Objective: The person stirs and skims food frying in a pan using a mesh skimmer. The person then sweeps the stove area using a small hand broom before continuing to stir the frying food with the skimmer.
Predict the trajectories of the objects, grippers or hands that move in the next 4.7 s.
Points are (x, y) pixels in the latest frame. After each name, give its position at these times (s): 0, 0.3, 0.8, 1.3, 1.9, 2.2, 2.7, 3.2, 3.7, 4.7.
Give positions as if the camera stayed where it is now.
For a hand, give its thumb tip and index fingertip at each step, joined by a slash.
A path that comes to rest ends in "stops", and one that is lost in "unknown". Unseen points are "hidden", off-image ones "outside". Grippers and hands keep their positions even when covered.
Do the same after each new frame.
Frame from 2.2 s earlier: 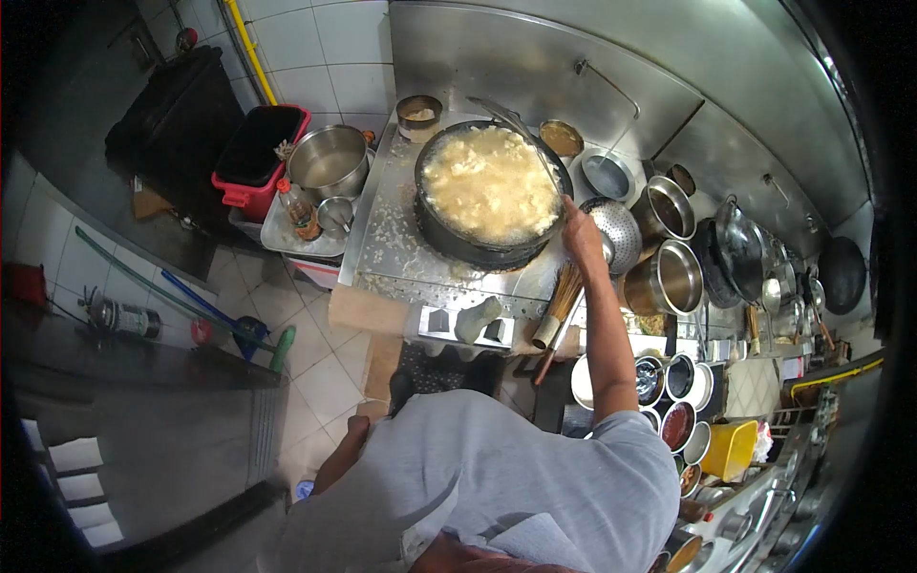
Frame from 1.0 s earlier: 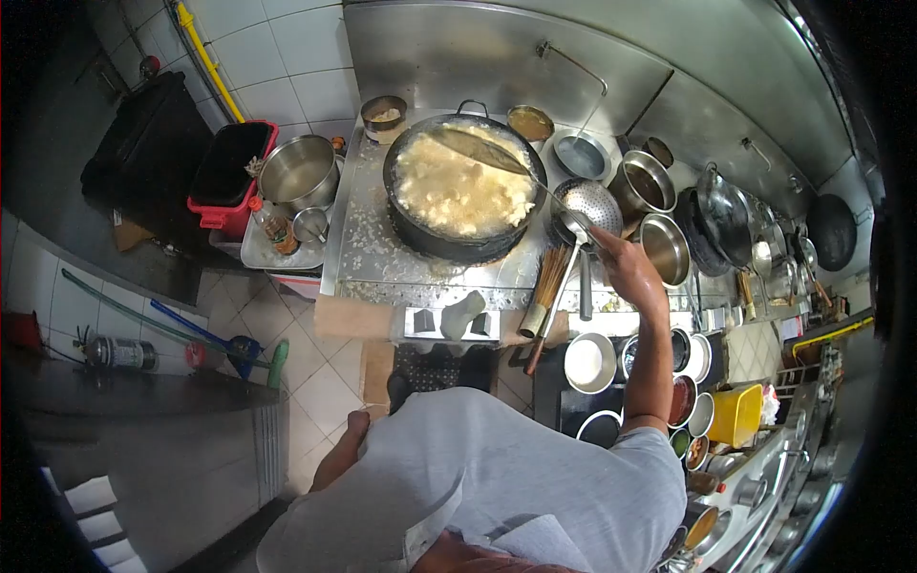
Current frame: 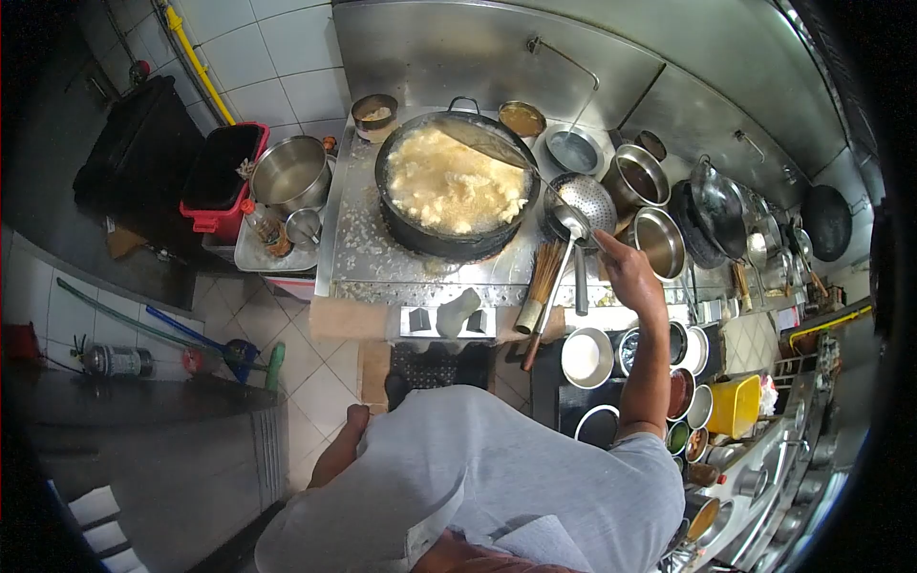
long-handled mesh skimmer: (491, 146) (473, 156) (479, 156) (466, 166) (465, 169) (512, 127) (525, 150) (515, 163) (506, 204) (506, 201)
right hand: (609, 265)/(600, 234) (562, 264)/(558, 239) (547, 264)/(549, 239) (548, 290)/(548, 266) (534, 283)/(536, 260) (559, 243)/(564, 222) (589, 232)/(581, 210) (579, 236)/(568, 219) (559, 248)/(546, 233) (557, 272)/(550, 253)

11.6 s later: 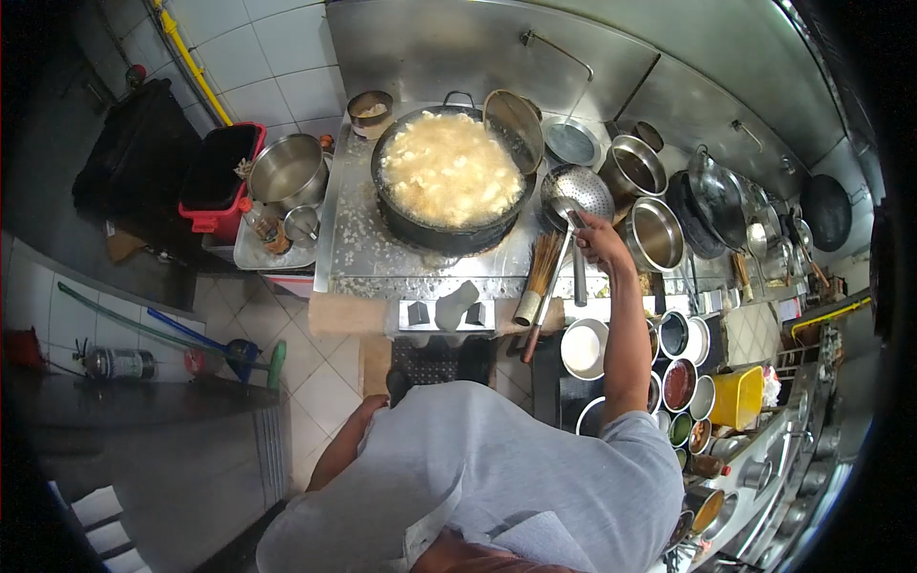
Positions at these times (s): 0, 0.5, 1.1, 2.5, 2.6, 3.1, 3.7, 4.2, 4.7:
long-handled mesh skimmer: (517, 139) (507, 160) (470, 136) (467, 129) (466, 135) (465, 149) (423, 142) (451, 138) (441, 196)
right hand: (579, 232)/(574, 212) (597, 276)/(592, 250) (533, 251)/(535, 227) (557, 196)/(540, 178) (563, 197)/(545, 182) (589, 243)/(572, 215) (504, 245)/(498, 220) (545, 254)/(540, 228) (561, 297)/(548, 272)

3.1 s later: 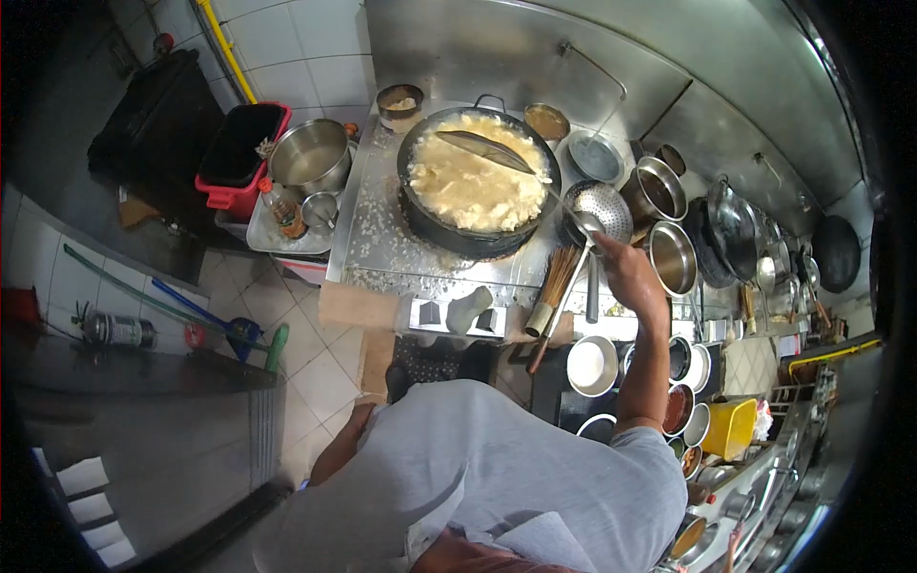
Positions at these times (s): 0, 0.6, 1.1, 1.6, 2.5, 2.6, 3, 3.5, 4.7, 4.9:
long-handled mesh skimmer: (496, 155) (454, 142) (483, 142) (467, 199) (509, 162) (543, 154) (672, 191) stops
steel ladle with wooden handle: (576, 276) (576, 276) (576, 276) (576, 276) (576, 276) (576, 276) (576, 276) (576, 276) (633, 137) (633, 126)
right hand: (613, 264)/(599, 235) (527, 256)/(524, 231) (568, 270)/(565, 243) (578, 314)/(568, 288) (562, 301)/(564, 277) (573, 301)/(577, 280) (661, 263)/(661, 259) (623, 317)/(607, 308) (602, 191)/(602, 194) (612, 169)/(619, 174)

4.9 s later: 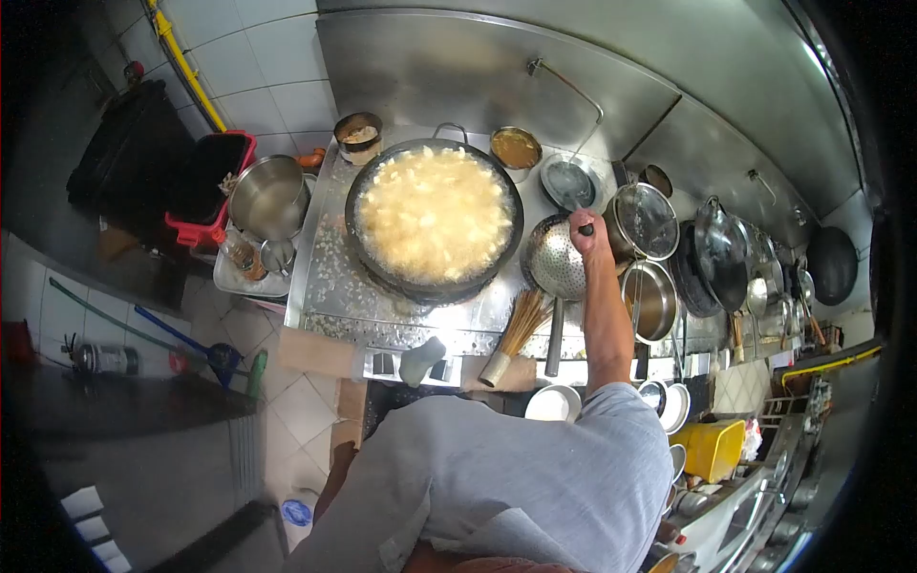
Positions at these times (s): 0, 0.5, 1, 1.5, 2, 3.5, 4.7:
steel ladle with wooden handle: (576, 202) (589, 187) (577, 205) (579, 178) (572, 205) (562, 175) (562, 164)
right hand: (581, 208)/(589, 214) (577, 225)/(575, 229) (584, 214)/(590, 217) (576, 218)/(573, 223) (586, 219)/(592, 223) (582, 193)/(590, 200) (563, 217)/(564, 220)

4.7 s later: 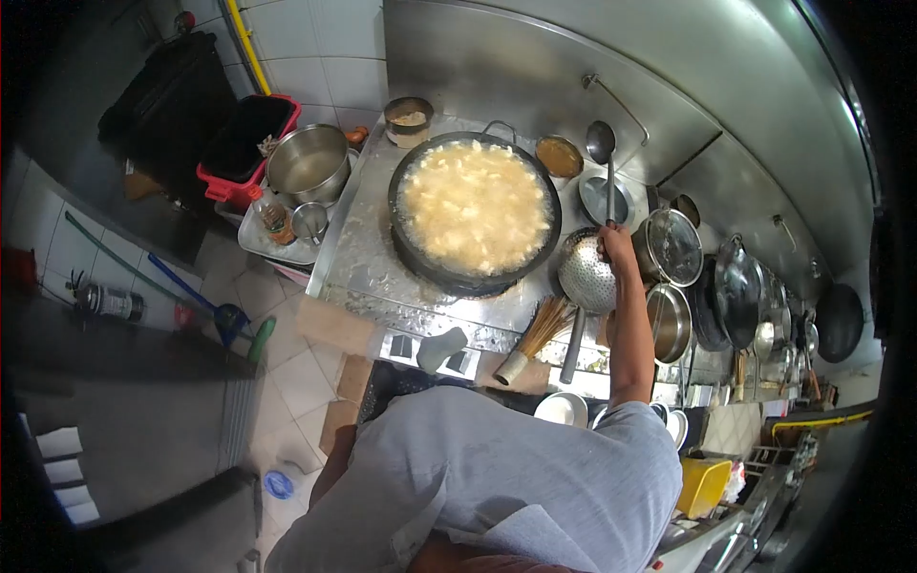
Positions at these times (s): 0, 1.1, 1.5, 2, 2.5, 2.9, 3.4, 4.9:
steel ladle with wooden handle: (610, 178) (617, 195) (558, 144) (566, 143) (588, 314) (561, 320) stops
bamboo hand broom: (532, 341) (532, 341) (532, 341) (532, 341) (532, 341) (532, 341) (536, 330) (366, 297)
grey-green cloth: (440, 348) (440, 348) (440, 348) (440, 348) (440, 348) (453, 340) (392, 338) (340, 334)
left hand: (358, 430)/(357, 432) (360, 429)/(358, 431) (360, 428)/(358, 430) (331, 406)/(335, 409) (367, 353)/(363, 339) (444, 355)/(442, 329) (384, 352)/(377, 331) (332, 348)/(313, 319)
right hand: (602, 229)/(603, 232) (630, 218)/(634, 222) (585, 164)/(587, 166) (573, 207)/(575, 207) (535, 370)/(541, 375) (513, 377)/(523, 381) (498, 356)/(530, 350) (377, 310)/(371, 301)

